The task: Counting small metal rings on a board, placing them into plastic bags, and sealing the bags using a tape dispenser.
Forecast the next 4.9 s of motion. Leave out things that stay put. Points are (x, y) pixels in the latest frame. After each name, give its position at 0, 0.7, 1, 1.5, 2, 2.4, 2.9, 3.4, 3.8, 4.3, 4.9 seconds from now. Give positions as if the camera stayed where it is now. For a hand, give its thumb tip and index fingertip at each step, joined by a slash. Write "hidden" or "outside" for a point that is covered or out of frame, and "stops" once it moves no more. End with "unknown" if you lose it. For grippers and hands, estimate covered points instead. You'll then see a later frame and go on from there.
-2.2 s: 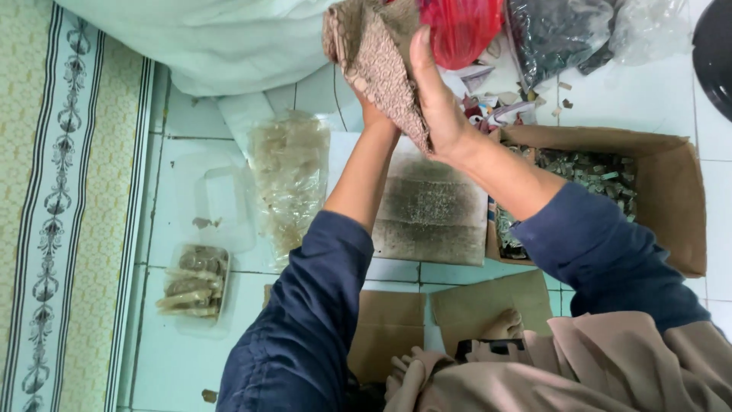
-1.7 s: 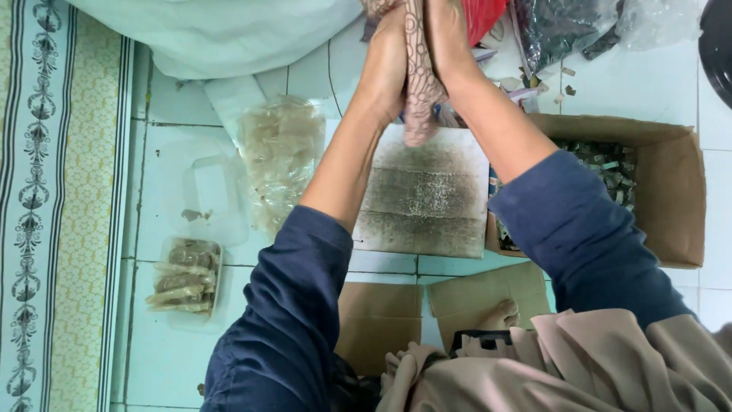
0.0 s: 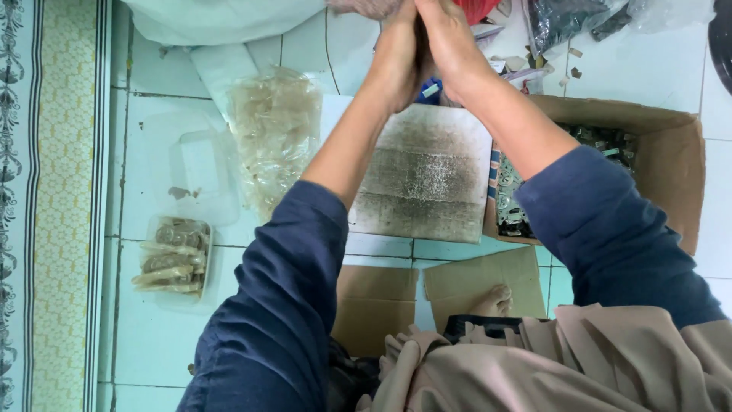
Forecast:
brown patterned cloth: (383, 9) (473, 36) (479, 76) (446, 46) stops
bluish silver spoked metal ring: hidden hidden hidden hidden hidden hidden (445, 117) (418, 115) (422, 112) (427, 108) (427, 108)
left hand: outside/(433, 16) outside/(468, 18) outside (567, 87)/(575, 84) (491, 170)/(491, 162) (512, 150)/(523, 142) (424, 114)/(439, 99) (390, 105)/(403, 95) (471, 94)/(489, 90) (513, 113)/(509, 116) (514, 116)/(515, 117)
right hand: outside (520, 1)/(460, 21) (572, 72)/(561, 64) (554, 164)/(552, 157) (510, 175)/(512, 165) (525, 154)/(529, 150) (450, 114)/(451, 110) (419, 108)/(419, 97) (518, 89)/(518, 85) (523, 122)/(524, 122) (518, 132)/(522, 124)

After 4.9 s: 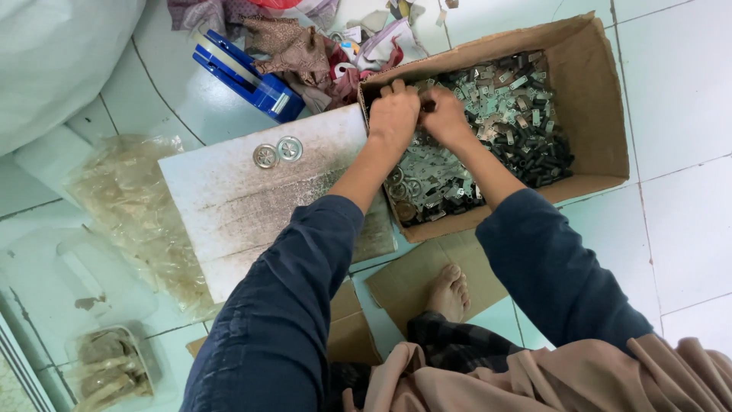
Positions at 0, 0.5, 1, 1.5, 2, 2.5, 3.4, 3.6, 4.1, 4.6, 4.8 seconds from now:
copper-tinted spoked metal ring: hidden hidden (368, 128) (362, 137) (282, 180) (280, 177) (275, 173) stops
silver spoked metal ring: hidden (403, 115) (368, 108) (388, 123) (304, 176) (301, 173) (297, 167) stops
silver spoked metal ring: hidden hidden hidden hidden hidden hidden hidden hidden (349, 127) (275, 183) (274, 198)
silver spoked metal ring: hidden hidden hidden hidden hidden hidden hidden hidden (351, 119) (285, 175) (287, 188)
left hand: (403, 101)/(405, 103) (399, 107)/(404, 100) (368, 115)/(369, 113) (359, 138)/(364, 136) (274, 178)/(275, 169) (323, 130)/(322, 122) (391, 103)/(393, 102) (413, 94)/(418, 100) (346, 125)/(344, 122) (266, 188)/(269, 184) (274, 195)/(276, 193)
right hand: (416, 114)/(418, 102) (419, 130)/(411, 115) (387, 118)/(381, 115) (392, 124)/(391, 114) (303, 177)/(309, 162) (367, 103)/(368, 96) (421, 108)/(421, 94) (419, 100)/(421, 89) (354, 123)/(355, 120) (285, 179)/(286, 167) (282, 204)/(278, 180)

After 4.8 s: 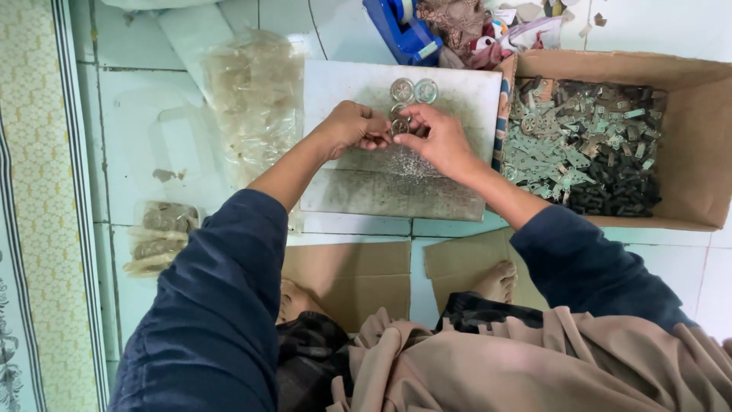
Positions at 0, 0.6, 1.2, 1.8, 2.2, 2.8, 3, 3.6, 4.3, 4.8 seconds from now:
silver spoked metal ring: (400, 127) (411, 130) stops
silver spoked metal ring: hidden hidden hidden hidden hidden (424, 125) (390, 153) stops
silver spoked metal ring: hidden hidden hidden hidden hidden (452, 125) (434, 139) (411, 145) stops
left hand: (392, 127)/(389, 127) (385, 124)/(381, 129) (422, 95)/(413, 93) (508, 120)/(507, 110) (511, 122)/(522, 106) (428, 123)/(431, 123) (387, 154)/(390, 142) (397, 129)/(394, 118) (513, 120)/(507, 120) (526, 145)/(520, 142)
right hand: (398, 137)/(404, 113) (403, 146)/(407, 116) (467, 109)/(468, 93) (532, 132)/(541, 111) (550, 125)/(562, 126) (460, 122)/(469, 117) (432, 138)/(440, 132) (417, 135)/(432, 117) (520, 120)/(523, 102) (530, 135)/(534, 130)

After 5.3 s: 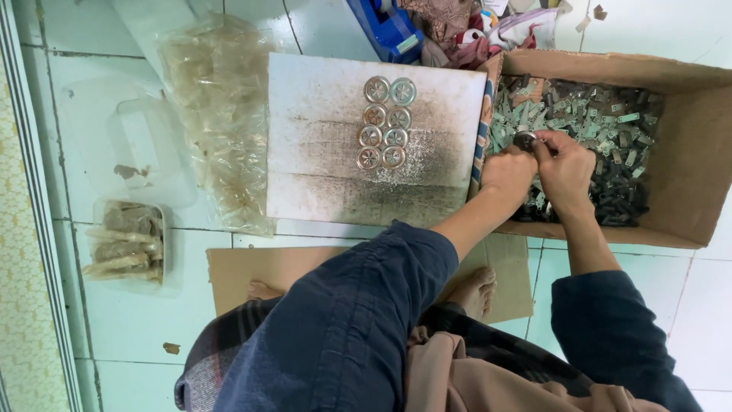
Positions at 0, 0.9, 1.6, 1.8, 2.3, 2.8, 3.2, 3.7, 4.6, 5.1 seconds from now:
silver spoked metal ring: hidden (373, 176) (357, 184) stops
silver spoked metal ring: (525, 141) (422, 152) (378, 174) (380, 183) stops
small clear plastic bag: hidden hidden hidden hidden hidden (200, 180) (118, 131) (219, 101) (343, 14) (341, 53)
left hand: (515, 165)/(518, 165) (375, 172)/(382, 169) (317, 164)/(318, 151) (224, 175)/(225, 170) (215, 222)/(212, 213) (176, 211)/(183, 195) (146, 155)/(136, 112) (195, 111)/(189, 97) (171, 101)/(252, 111) (238, 125)/(256, 118)
right hand: (536, 143)/(534, 137) (439, 150)/(434, 141) (382, 161)/(378, 148) (319, 153)/(314, 144) (245, 194)/(237, 174) (200, 178)/(212, 170) (107, 116)/(124, 131) (273, 39)/(270, 56) outside (430, 31)/(412, 6)

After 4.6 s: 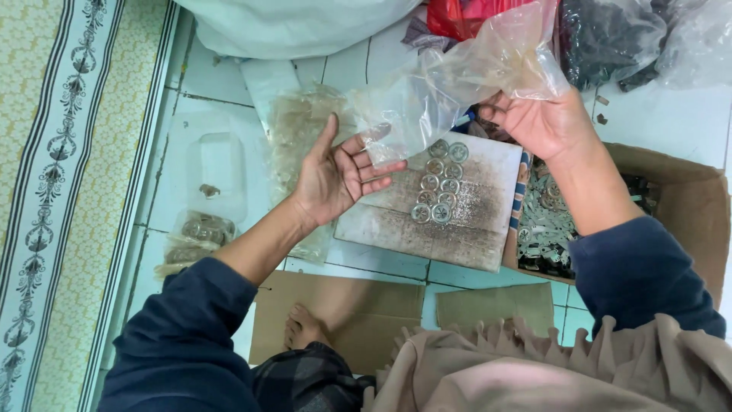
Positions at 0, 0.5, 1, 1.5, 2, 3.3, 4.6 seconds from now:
small clear plastic bag: (457, 86) (448, 109) (422, 137) (409, 112) (412, 131) (411, 162) (405, 135)
left hand: (338, 122)/(385, 137) (372, 145)/(380, 144) (426, 135)/(417, 134) (385, 105)/(404, 98) (417, 101)/(435, 102) (395, 122)/(421, 134) (400, 108)/(420, 106)
right hand: (518, 72)/(498, 63) (506, 104)/(494, 89) (428, 118)/(436, 107) (452, 140)/(451, 130) (462, 152)/(460, 144) (439, 158)/(435, 146) (434, 176)/(422, 160)

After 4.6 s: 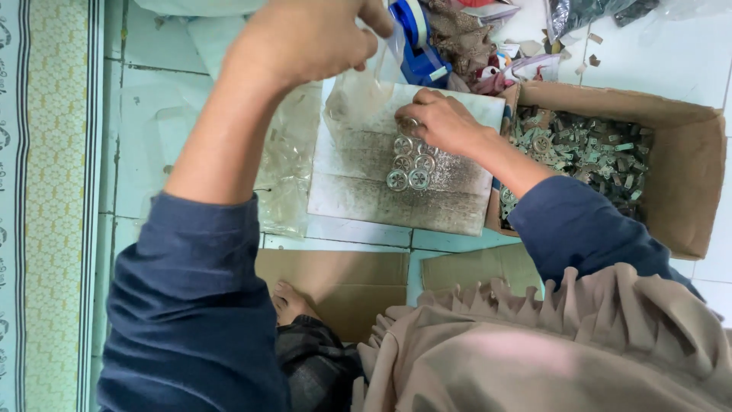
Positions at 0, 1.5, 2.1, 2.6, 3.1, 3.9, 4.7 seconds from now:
silver spoked metal ring: hidden (436, 131) (432, 62) hidden hidden hidden hidden
silver spoked metal ring: (403, 145) (403, 145) (403, 145) (403, 145) (409, 127) hidden hidden
silver spoked metal ring: (428, 149) (428, 149) (428, 149) (428, 149) (428, 149) (428, 149) (443, 88)
small clear plastic bag: (366, 82) (376, 99) (395, 108) (373, 84) (385, 68) (400, 68) (386, 86)
left hand: (355, 49)/(381, 46) (363, 87)/(372, 74) (378, 83)/(402, 62) (360, 62)/(338, 57) (363, 48)/(348, 51) (385, 57)/(399, 34) (371, 74)/(397, 39)
right hand: (411, 131)/(398, 113) (436, 145)/(430, 124) (437, 57)/(434, 40) (411, 133)/(399, 117) (418, 129)/(416, 121) (451, 38)/(444, 28) (453, 93)/(452, 85)

